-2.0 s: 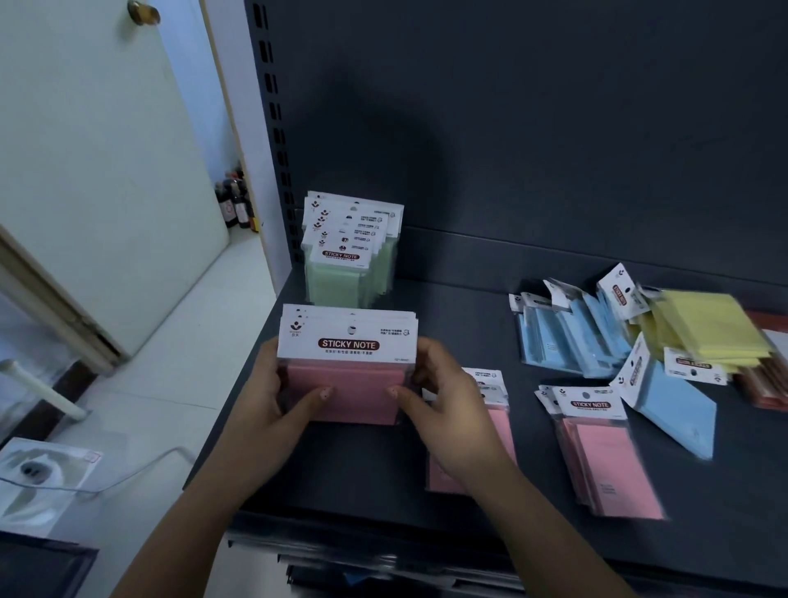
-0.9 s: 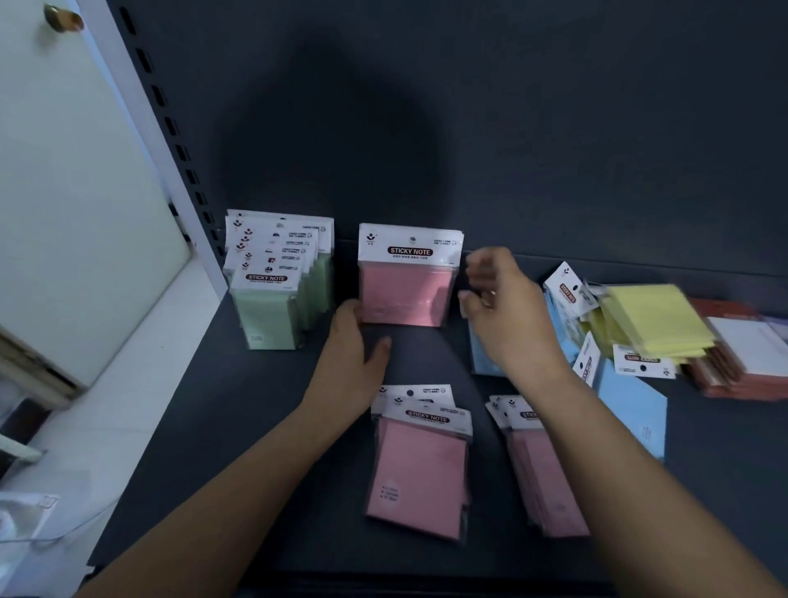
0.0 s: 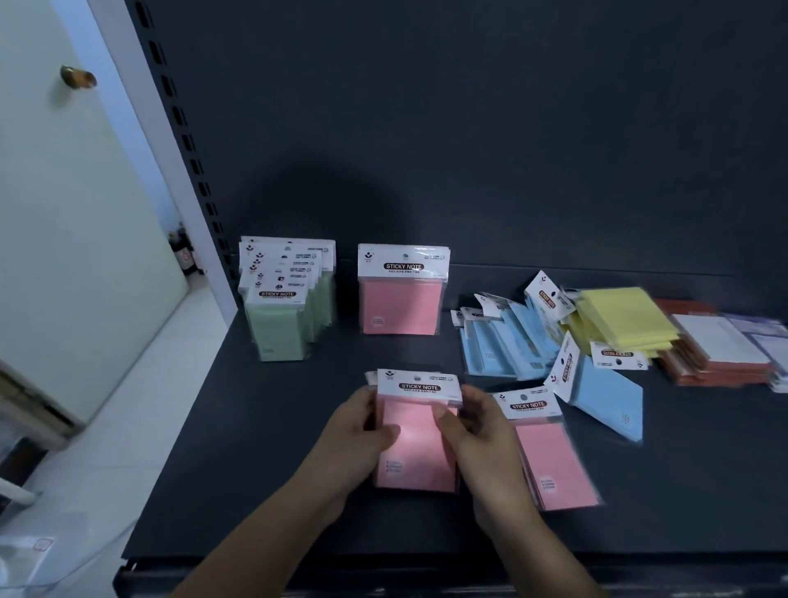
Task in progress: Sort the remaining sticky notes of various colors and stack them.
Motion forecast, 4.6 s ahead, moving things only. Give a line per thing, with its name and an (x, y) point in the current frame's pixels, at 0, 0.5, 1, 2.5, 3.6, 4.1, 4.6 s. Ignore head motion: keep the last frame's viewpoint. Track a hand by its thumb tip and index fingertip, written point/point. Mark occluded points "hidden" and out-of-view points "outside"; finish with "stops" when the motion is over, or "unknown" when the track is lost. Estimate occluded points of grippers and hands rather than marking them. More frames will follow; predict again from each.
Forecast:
square pink sticky note packs: (416, 432) (406, 314) (402, 299) (406, 271) stops
narrow pink sticky note packs: (548, 451) (548, 451) (548, 451) (441, 401) (405, 322) stops
square blue sticky note pack: (601, 393) (601, 393) (601, 393) (601, 393) (601, 393) (601, 393) (582, 391)
left hand: (393, 432)/(410, 391) (389, 335)/(373, 290) (376, 334)/(367, 298) (424, 422)/(450, 359) (392, 349)/(376, 319) (501, 390)/(494, 365) (433, 384)/(415, 354)
right hand: (431, 405)/(441, 385) (412, 327)/(424, 302) (419, 331)/(434, 298) (446, 406)/(442, 400) (416, 333)/(425, 319) (564, 371)/(563, 367) (639, 405)/(630, 400)

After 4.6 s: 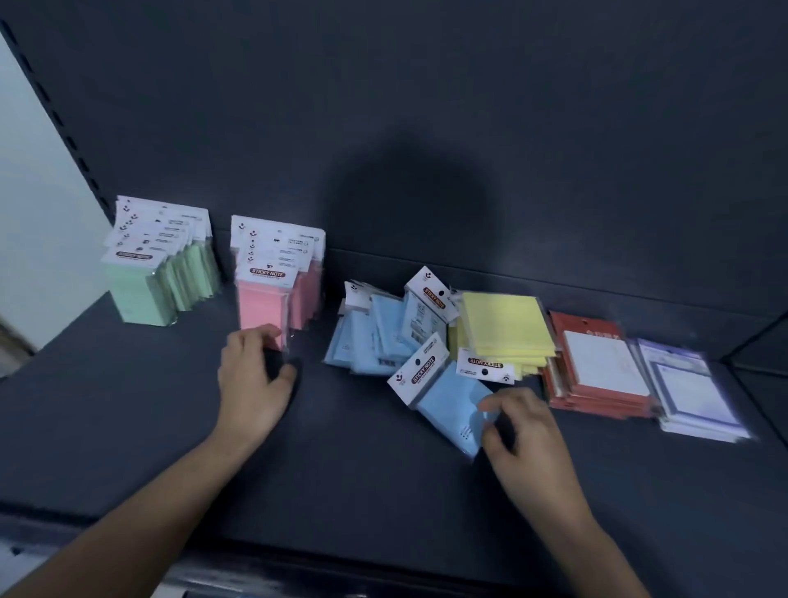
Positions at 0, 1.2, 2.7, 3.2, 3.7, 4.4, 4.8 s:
square blue sticky note pack: (447, 398) (311, 417) (222, 355) (222, 355) (222, 355) (222, 355) hidden
square blue sticky note pack: (424, 312) (424, 312) (395, 353) (195, 406) (174, 410) stops
wide blue sticky note pack: (392, 325) (392, 325) (392, 325) (392, 325) (392, 325) (398, 322) (350, 365)
left hand: (285, 368)/(273, 335) (298, 408)/(304, 390) (367, 331)/(364, 313) (200, 368)/(221, 345) (252, 347)/(260, 327) (388, 316)/(373, 280) (315, 367)/(313, 302)
right hand: (479, 419)/(470, 412) (289, 453)/(320, 406) (382, 389)/(407, 356) (241, 407)/(238, 369) (287, 359)/(284, 337) (387, 364)/(388, 327) (391, 375)/(407, 351)

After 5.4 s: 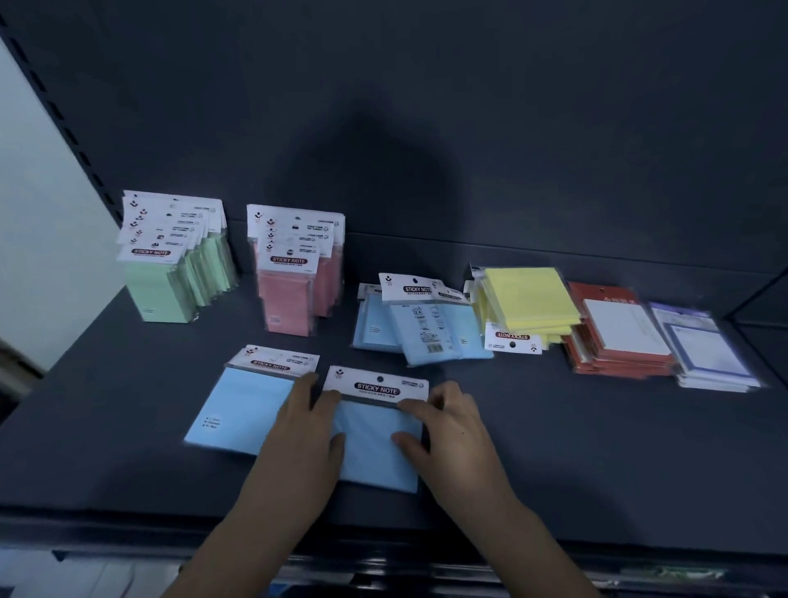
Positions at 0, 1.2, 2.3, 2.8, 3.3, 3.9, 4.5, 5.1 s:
wide blue sticky note pack: (437, 324) (374, 355) (380, 429) (376, 426) (359, 424) stops
narrow blue sticky note pack: hidden (467, 332) (467, 332) (467, 332) (467, 337) (468, 432) (464, 448) (464, 448)
narrow blue sticky note pack: hidden hidden (430, 325) (430, 325) (430, 325) (430, 325) (437, 332) (457, 355)
left hand: (345, 427)/(340, 383) (322, 346)/(352, 343) (343, 405)/(348, 373) (368, 415)/(370, 386) (471, 383)/(468, 342) (469, 430)/(467, 418) (448, 354)/(446, 335) (439, 343)/(434, 333)
right hand: (392, 421)/(391, 386) (410, 371)/(420, 340) (408, 425)/(416, 378) (437, 396)/(442, 364) (471, 379)/(475, 351) (473, 444)/(468, 416) (452, 356)/(455, 330) (472, 350)/(475, 344)

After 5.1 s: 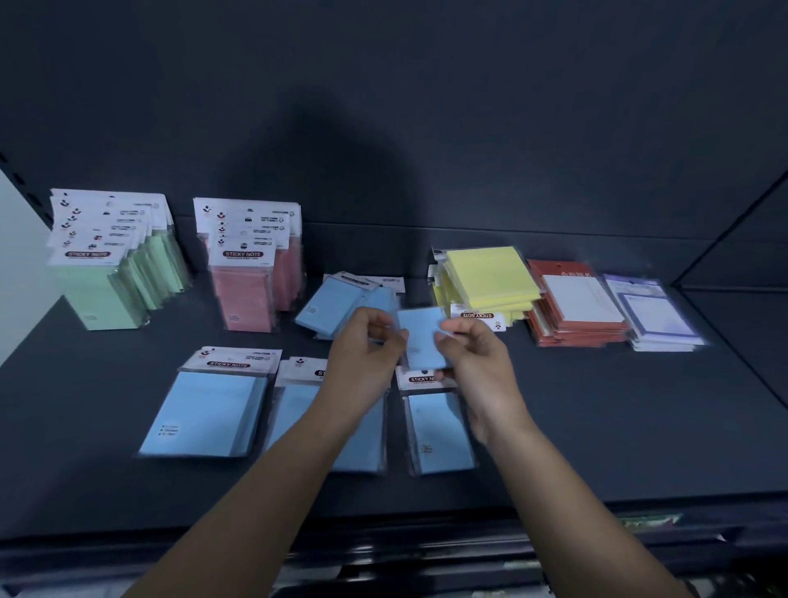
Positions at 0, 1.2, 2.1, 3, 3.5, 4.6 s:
narrow blue sticky note pack: (422, 338) (425, 423) hidden hidden hidden hidden
narrow blue sticky note pack: (331, 303) (339, 304) (451, 416) (415, 409) stops
square blue sticky note pack: (373, 305) (373, 305) (373, 305) (361, 307) (337, 323) (306, 403)
left hand: (403, 327)/(398, 318) (355, 327)/(320, 293) (471, 457)/(441, 369) (363, 336)/(338, 300) (319, 322)/(307, 320) (305, 395)/(299, 364)
right hand: (437, 332)/(439, 325) (362, 322)/(360, 317) (443, 396)/(440, 385) (398, 326)/(388, 307) (374, 322)/(375, 310) (338, 387)/(327, 354)

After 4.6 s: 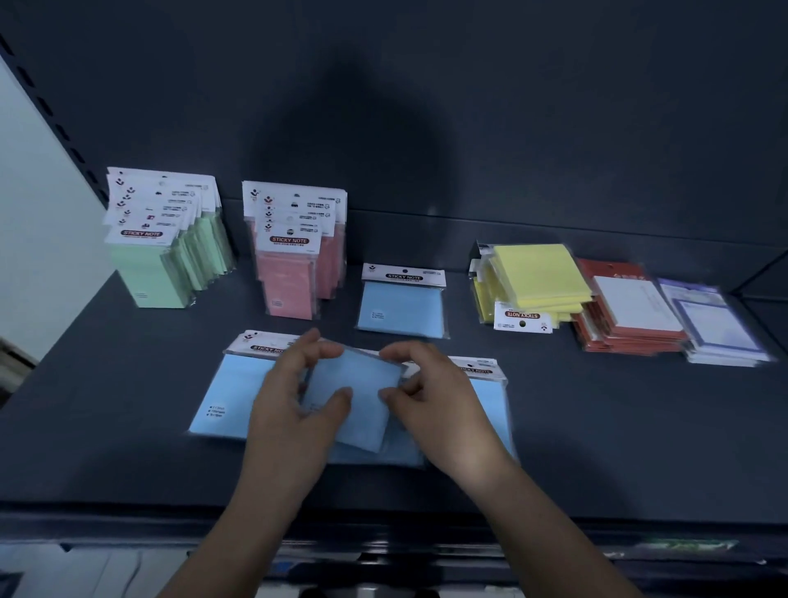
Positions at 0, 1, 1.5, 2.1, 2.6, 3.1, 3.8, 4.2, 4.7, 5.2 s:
square blue sticky note pack: (352, 397) (234, 384) (234, 384) (234, 384) (234, 384) (234, 384) (234, 384) (234, 384) (234, 384) (267, 403)
wide blue sticky note pack: (403, 303) (388, 297) (389, 297) (362, 392) (379, 388) (396, 348) (414, 256) (417, 246) (418, 203) (418, 203)
left hand: (349, 388)/(346, 357) (369, 329)/(367, 301) (366, 294)/(362, 271) (374, 418)/(344, 365) (352, 384)/(355, 364) (375, 374)/(365, 332) (385, 265)/(371, 232) (391, 248)/(370, 217) (229, 350)/(192, 335) (279, 383)/(281, 371)
right hand: (381, 382)/(371, 347) (406, 313)/(416, 281) (424, 311)/(433, 297) (382, 389)/(397, 326) (400, 415)/(410, 358) (424, 379)/(442, 327) (441, 264)/(456, 245) (442, 254)/(462, 225) (319, 400)/(324, 385) (299, 387)/(304, 365)

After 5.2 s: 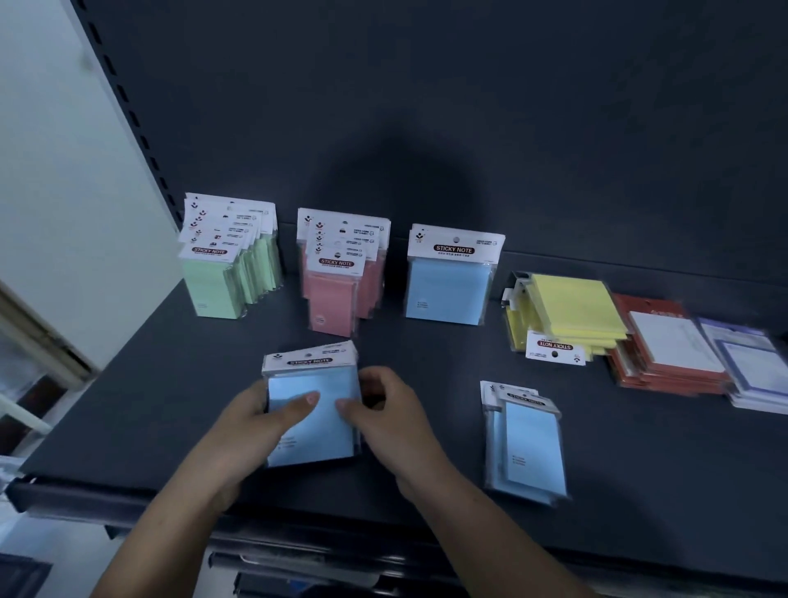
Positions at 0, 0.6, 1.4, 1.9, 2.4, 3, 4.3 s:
narrow blue sticky note pack: (532, 444) (532, 444) (532, 444) (535, 437) (538, 441) (489, 427) (446, 300)
square blue sticky note pack: (311, 409) (459, 303) (456, 277) (471, 302) (480, 285) (475, 254) (475, 254)
left hand: (320, 393)/(322, 383) (432, 328)/(428, 284) (424, 312)/(403, 282) (464, 357)/(456, 332) (452, 338)/(446, 292) (436, 349)/(415, 294) (429, 337)/(420, 290)
right hand: (338, 398)/(343, 378) (472, 318)/(485, 282) (466, 328)/(465, 312) (528, 399)/(534, 379) (534, 425)/(544, 406) (459, 439)/(501, 407) (446, 325)/(469, 296)

